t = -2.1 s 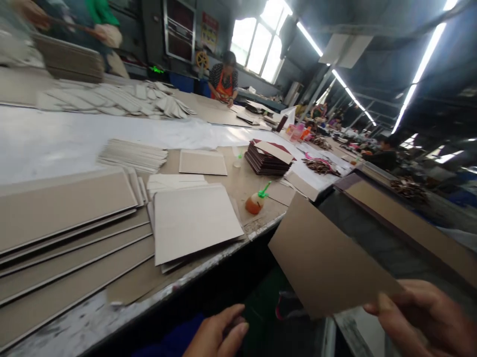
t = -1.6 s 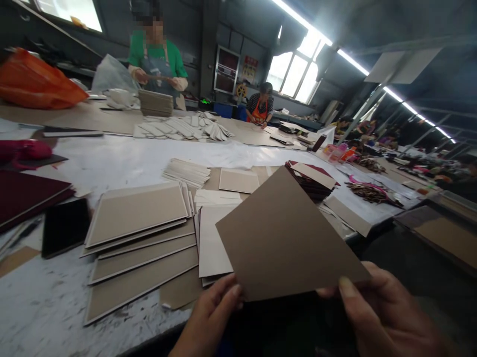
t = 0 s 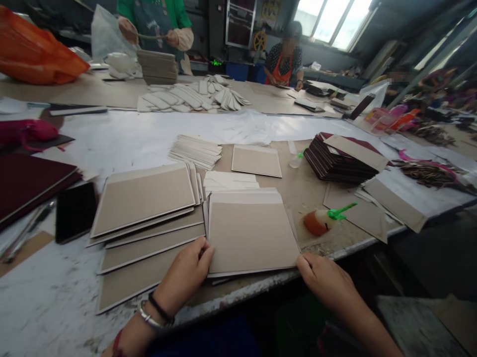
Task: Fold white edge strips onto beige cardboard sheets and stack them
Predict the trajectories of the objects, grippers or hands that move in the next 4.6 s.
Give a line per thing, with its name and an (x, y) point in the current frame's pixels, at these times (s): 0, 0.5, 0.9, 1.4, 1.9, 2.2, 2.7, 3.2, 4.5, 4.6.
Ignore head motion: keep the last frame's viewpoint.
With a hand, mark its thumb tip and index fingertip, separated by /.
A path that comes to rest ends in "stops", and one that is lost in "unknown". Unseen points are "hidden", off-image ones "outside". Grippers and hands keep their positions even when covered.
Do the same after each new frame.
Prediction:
left hand: (214, 246)/(208, 257) (215, 248)/(207, 260) (214, 249)/(207, 259) (216, 248)/(208, 258) (213, 248)/(208, 256) (213, 248)/(208, 257) (214, 249)/(207, 260) (215, 249)/(207, 259) (225, 279)/(229, 244) (225, 279)/(228, 244)
right hand: (303, 258)/(305, 276) (297, 254)/(301, 274) (296, 254)/(300, 272) (296, 253)/(298, 270) (295, 253)/(296, 270) (295, 253)/(297, 270) (295, 254)/(297, 271) (294, 254)/(296, 269) (299, 252)/(302, 270) (303, 249)/(306, 267)

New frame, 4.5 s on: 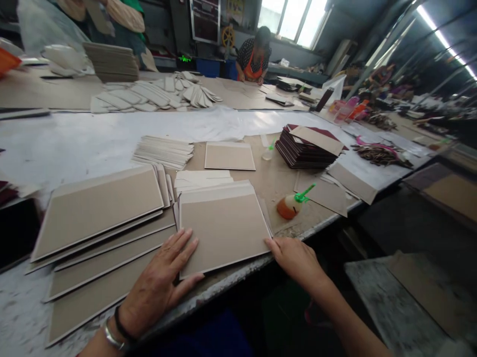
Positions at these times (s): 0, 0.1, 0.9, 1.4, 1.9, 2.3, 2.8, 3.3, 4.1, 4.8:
right hand: (269, 238)/(275, 254) (273, 233)/(278, 250) (262, 216)/(259, 215) (259, 215)/(260, 212) (258, 216)/(259, 212) (258, 216)/(260, 212) (258, 216)/(260, 212) (263, 214)/(259, 213) (255, 215)/(254, 207) (209, 238)/(213, 210)

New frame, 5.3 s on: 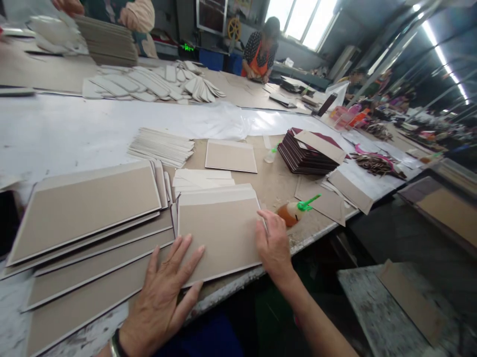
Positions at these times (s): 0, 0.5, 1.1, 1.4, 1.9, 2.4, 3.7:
beige cardboard sheet: (221, 236) (223, 241) (225, 241) (212, 246) (191, 263) (185, 264) (103, 296)
white backing board: (221, 231) (223, 239) (224, 240) (210, 246) (186, 262) (178, 266) (85, 299)
left hand: (195, 282)/(202, 251) (185, 262)/(177, 249) (180, 266)/(177, 251) (163, 272)/(170, 250) (135, 296)/(152, 257) (119, 303)/(137, 261) (104, 337)/(94, 290)
right hand: (257, 225)/(255, 215) (275, 249)/(275, 255) (277, 251)/(280, 253) (282, 264)/(286, 257) (254, 271)/(245, 255) (249, 284)/(243, 256) (191, 278)/(186, 261)

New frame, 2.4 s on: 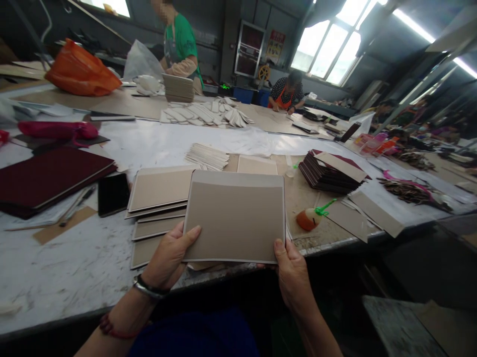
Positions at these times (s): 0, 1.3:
beige cardboard sheet: (235, 221) (193, 226)
white backing board: (235, 216) (193, 220)
left hand: (205, 227)/(206, 216) (193, 246)/(182, 227)
right hand: (277, 240)/(270, 230) (244, 222)/(236, 220)

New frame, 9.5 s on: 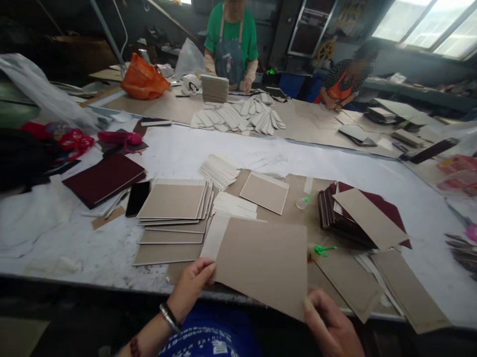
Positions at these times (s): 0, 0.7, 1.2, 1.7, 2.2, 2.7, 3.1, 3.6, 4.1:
beige cardboard sheet: (262, 266) (234, 255) stops
left hand: (217, 263)/(219, 264) (202, 257)/(201, 262) (202, 258)/(200, 263) (201, 258)/(199, 264) (201, 258)/(198, 265) (201, 258)/(198, 264) (200, 260)/(200, 259) (204, 259)/(199, 260) (206, 258)/(199, 260)
right hand: (296, 292)/(302, 310) (262, 283)/(263, 294) (261, 281)/(262, 293) (262, 282)/(262, 291) (262, 281)/(262, 292) (261, 281)/(262, 292) (262, 282)/(261, 291) (262, 282)/(261, 290) (267, 285)/(264, 295)

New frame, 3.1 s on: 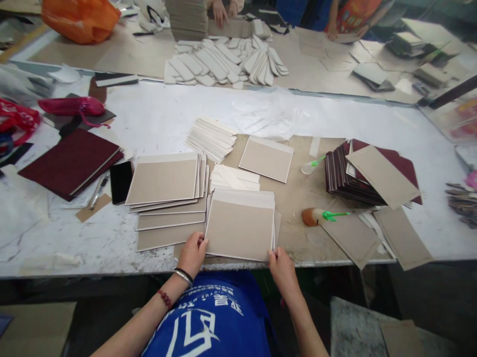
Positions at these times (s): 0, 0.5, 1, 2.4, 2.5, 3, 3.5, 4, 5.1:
left hand: (206, 240)/(206, 239) (210, 239)/(205, 241) (212, 239)/(205, 241) (212, 238)/(204, 240) (212, 238)/(204, 241) (214, 238)/(205, 242) (214, 237)/(211, 238) (217, 238)/(218, 232) (220, 232)/(219, 226)

